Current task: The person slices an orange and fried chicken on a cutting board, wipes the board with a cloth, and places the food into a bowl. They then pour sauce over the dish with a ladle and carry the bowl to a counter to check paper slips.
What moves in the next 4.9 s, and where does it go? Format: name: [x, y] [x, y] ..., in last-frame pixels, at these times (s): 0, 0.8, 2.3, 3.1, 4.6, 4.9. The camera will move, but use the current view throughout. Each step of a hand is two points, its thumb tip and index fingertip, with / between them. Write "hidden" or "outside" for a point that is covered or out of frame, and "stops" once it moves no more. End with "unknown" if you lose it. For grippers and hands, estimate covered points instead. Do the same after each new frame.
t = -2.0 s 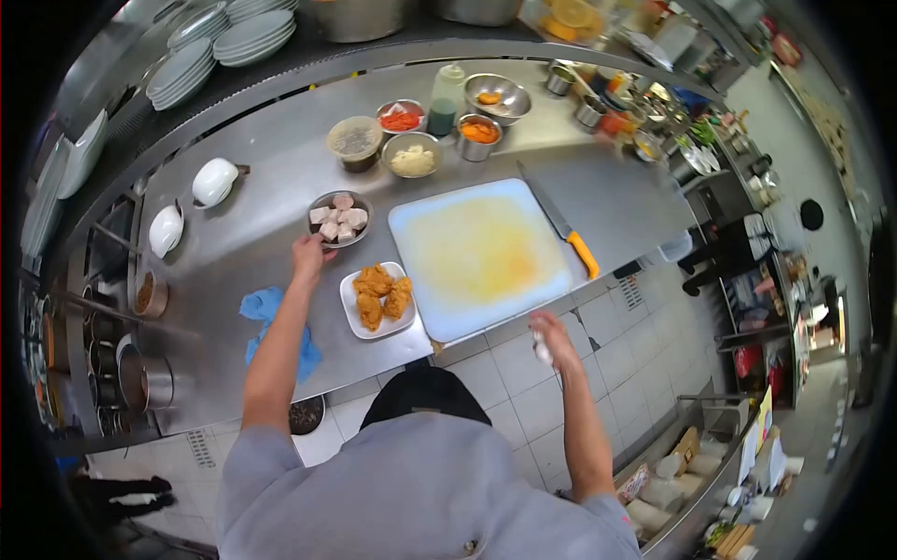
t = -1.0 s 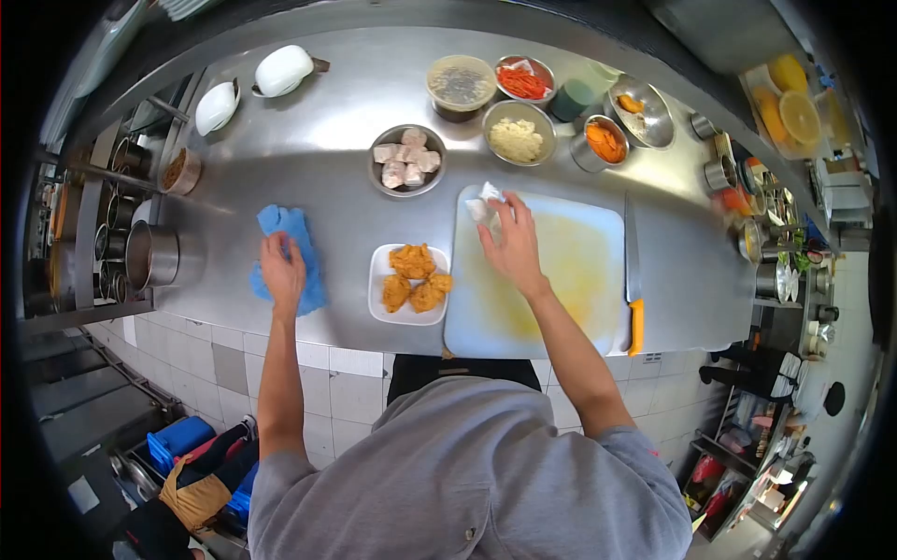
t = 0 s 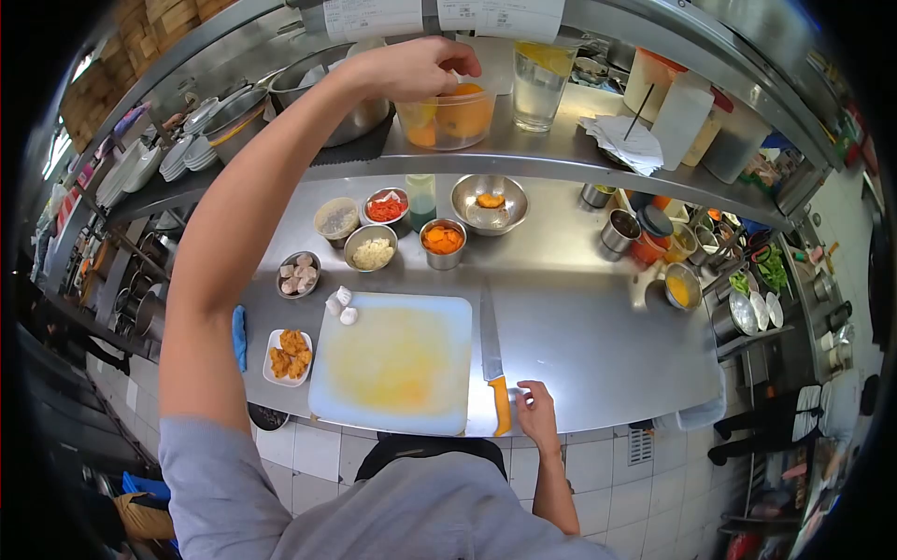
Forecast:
clear plastic fruit container: [446, 113] [442, 93] [442, 108] [361, 97] hidden hidden
orange: [464, 111] [462, 87] [407, 70] [361, 395] [388, 348] [400, 351]
left hand: [455, 90]/[470, 73] [472, 107]/[460, 74] [434, 89]/[391, 41] [367, 409]/[349, 380] [390, 363]/[383, 334] [399, 366]/[393, 337]
right hand: [518, 396]/[521, 385] [505, 358]/[507, 345] [444, 97]/[486, 74] [376, 38]/[419, 31] [493, 400]/[506, 385] [472, 409]/[480, 398]

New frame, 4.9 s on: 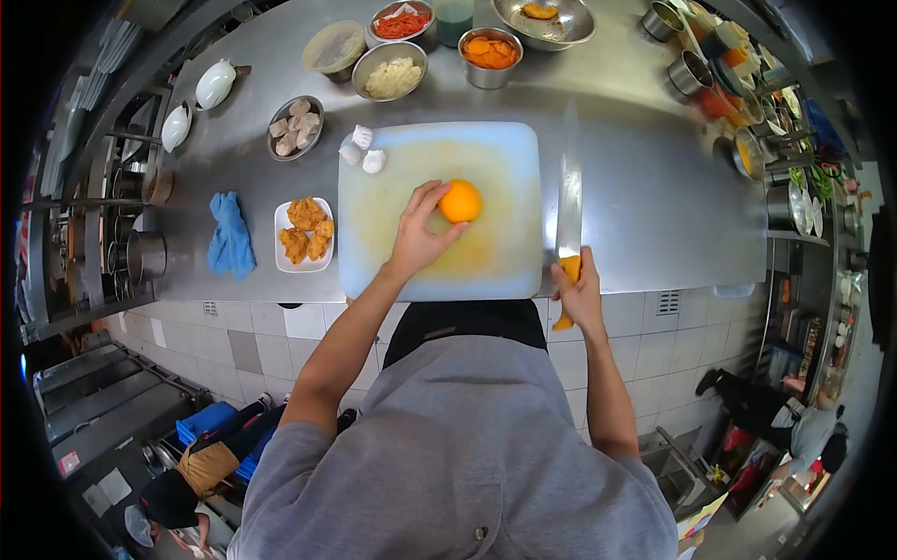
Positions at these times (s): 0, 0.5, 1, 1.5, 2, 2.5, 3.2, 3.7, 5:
orange: [460, 202] [458, 203] [458, 203] [454, 200] [449, 218] [432, 234] stops
knife with orange handle: [569, 224] [498, 243] [477, 220] [466, 220] [479, 239] [492, 275] [478, 267] [492, 276] [477, 271]
left hand: [461, 222]/[449, 184] [460, 224]/[449, 190] [458, 226]/[448, 192] [452, 225]/[439, 193] [448, 238]/[452, 199] [435, 251]/[431, 218] [435, 249]/[431, 219] [435, 248]/[429, 219] [430, 250]/[424, 223]
right hand: [554, 271]/[561, 255] [525, 299]/[532, 294] [504, 275]/[508, 265] [495, 271]/[496, 257] [503, 273]/[507, 266] [531, 326]/[533, 317] [518, 320]/[514, 299] [535, 331]/[536, 317] [522, 324]/[519, 307]

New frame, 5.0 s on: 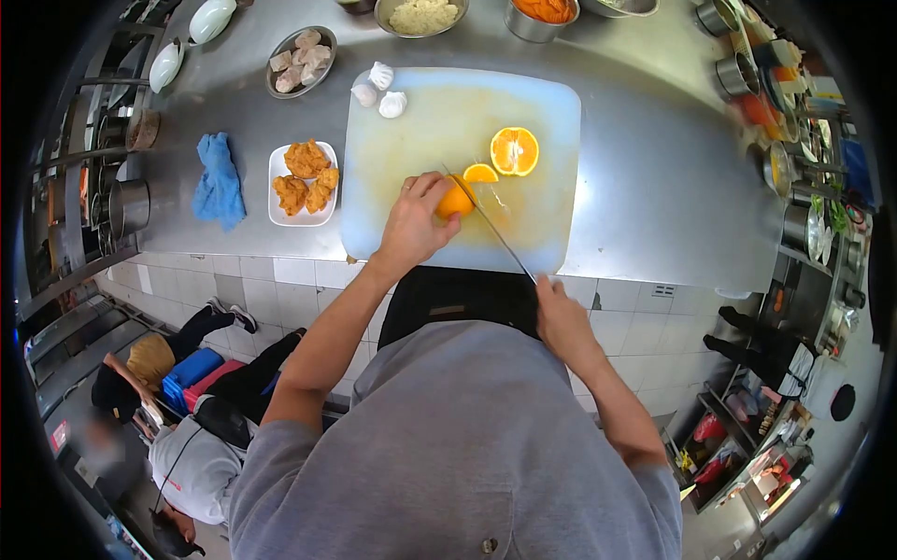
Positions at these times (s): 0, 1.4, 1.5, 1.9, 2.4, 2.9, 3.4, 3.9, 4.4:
orange: [453, 197] [451, 202] [451, 202] [451, 202] [451, 202] [451, 202] [451, 202] [454, 202] [412, 201]
orange half: [514, 150] [514, 150] [514, 150] [514, 150] [514, 150] [514, 150] [514, 150] [514, 150] [529, 170]
orange wedge: hidden [464, 186] [467, 187] [475, 167] [486, 107] [497, 104] stops
knife with orange handle: [505, 245] [551, 281] [553, 271] [560, 222] [576, 190] [556, 159] [552, 150] [642, 164] [642, 164]
left hand: [454, 216]/[450, 184] [455, 189]/[465, 173] [456, 186]/[466, 174] [471, 161]/[474, 156] [469, 104]/[463, 103] [479, 100]/[477, 99] [477, 116]/[467, 105] [466, 221]/[453, 178] [423, 207]/[409, 185]
right hand: [544, 307]/[543, 289] [586, 343]/[592, 335] [586, 337]/[592, 329] [583, 292]/[590, 286] [603, 257]/[610, 251] [613, 211]/[608, 195] [593, 180]/[592, 164] [600, 191]/[615, 154] [521, 197]/[525, 139]

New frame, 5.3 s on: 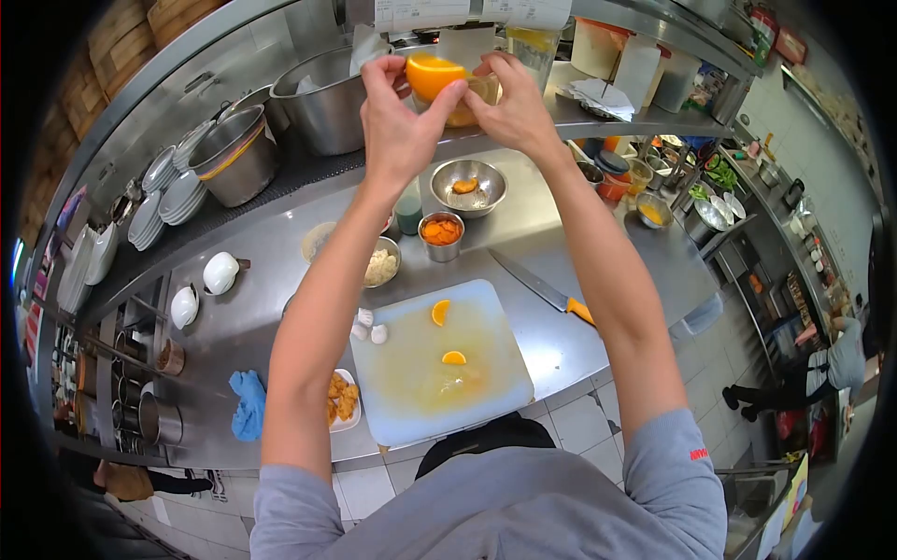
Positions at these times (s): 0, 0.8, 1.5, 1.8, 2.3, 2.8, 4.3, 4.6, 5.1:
small orange end slice: [454, 358] [454, 358] [554, 344] [593, 336] hidden hidden hidden hidden hidden
knife with orange handle: [551, 294] [551, 294] [551, 294] [551, 294] [551, 294] [552, 293] [550, 320] [508, 349] [467, 392]
square white bowl: [341, 400] [341, 400] [341, 400] [341, 400] [341, 400] [331, 399] [366, 346] [319, 392] [317, 409]
fried chicken piece: [322, 408] [322, 408] [322, 408] [322, 408] [322, 408] [323, 407] [394, 365] [392, 385] [392, 385]
fried chicken piece: [345, 402] [345, 402] [345, 402] [345, 402] [345, 402] [346, 401] [410, 359] [399, 355] [399, 355]
fried chicken piece: [329, 382] [329, 382] [329, 382] [329, 382] [329, 382] [328, 384] [396, 338] [385, 336] [385, 336]
left hand: [461, 84]/[406, 63] [402, 335]/[395, 331] [446, 395]/[442, 387] [470, 397]/[466, 390] [471, 418]/[462, 410] [329, 422]/[316, 418] [343, 367]/[334, 344] [311, 416]/[305, 410] [406, 424]/[384, 404]
right hand: [465, 93]/[480, 70] [479, 367]/[480, 345] [450, 378]/[442, 364] [588, 341]/[589, 335] [717, 268]/[722, 265] [587, 346]/[589, 333] [564, 371]/[564, 359] [529, 385]/[534, 377] [503, 404]/[499, 392]

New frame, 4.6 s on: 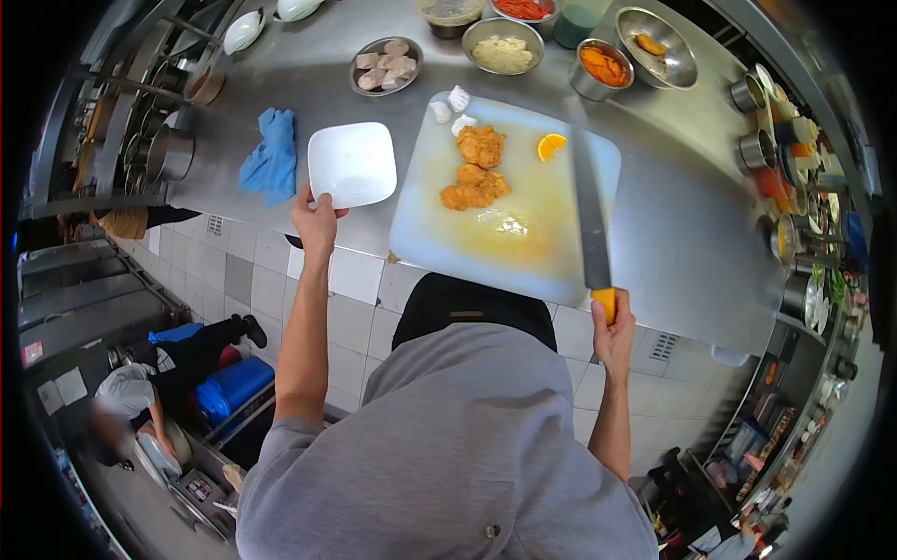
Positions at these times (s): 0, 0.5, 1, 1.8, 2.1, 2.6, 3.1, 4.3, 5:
knife with orange handle: [593, 238] [520, 250] [523, 256] [480, 239] [478, 238] [474, 242] [466, 235] [518, 233] [448, 227]
square white bowl: [352, 164] [350, 183] stops
fried chicken piece: [464, 196] [464, 196] [448, 221] [446, 215] [447, 216] [452, 209] [453, 210] [463, 208] [387, 183]
left hand: [327, 191]/[324, 179] [436, 254]/[424, 219] [445, 242]/[449, 218] [447, 232]/[448, 211] [447, 232]/[447, 212] [444, 233]/[442, 220] [444, 234]/[443, 221] [461, 239]/[439, 183] [395, 206]/[370, 159]
right hand: [594, 301]/[603, 296] [555, 302]/[560, 286] [551, 308]/[556, 298] [509, 294]/[515, 281] [504, 285]/[510, 273] [496, 289]/[506, 279] [489, 284]/[495, 272] [539, 287]/[548, 281] [454, 264]/[464, 249]

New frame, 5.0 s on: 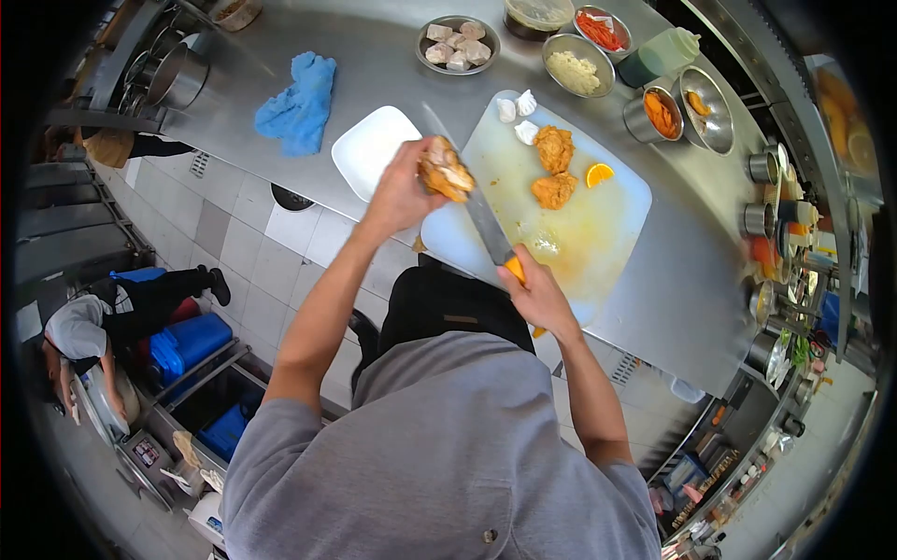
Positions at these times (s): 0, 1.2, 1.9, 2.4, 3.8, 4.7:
knife with orange handle: [488, 228] [603, 287] [598, 281] [563, 277] [570, 285] [554, 277]
fried chicken piece: [446, 169] [410, 159] stops
fried chicken piece: [554, 190] [554, 190] [559, 192] [537, 235] [541, 240] [543, 231]
left hand: [450, 196]/[436, 139] [454, 196]/[459, 188] [546, 217]/[555, 184] [522, 253]/[538, 227] [533, 243]/[542, 226] [522, 237]/[528, 228]
right hand: [502, 271]/[511, 257] [592, 344]/[599, 343] [596, 335]/[605, 329] [572, 332]/[580, 327] [585, 350]/[596, 341] [568, 341]/[578, 334]

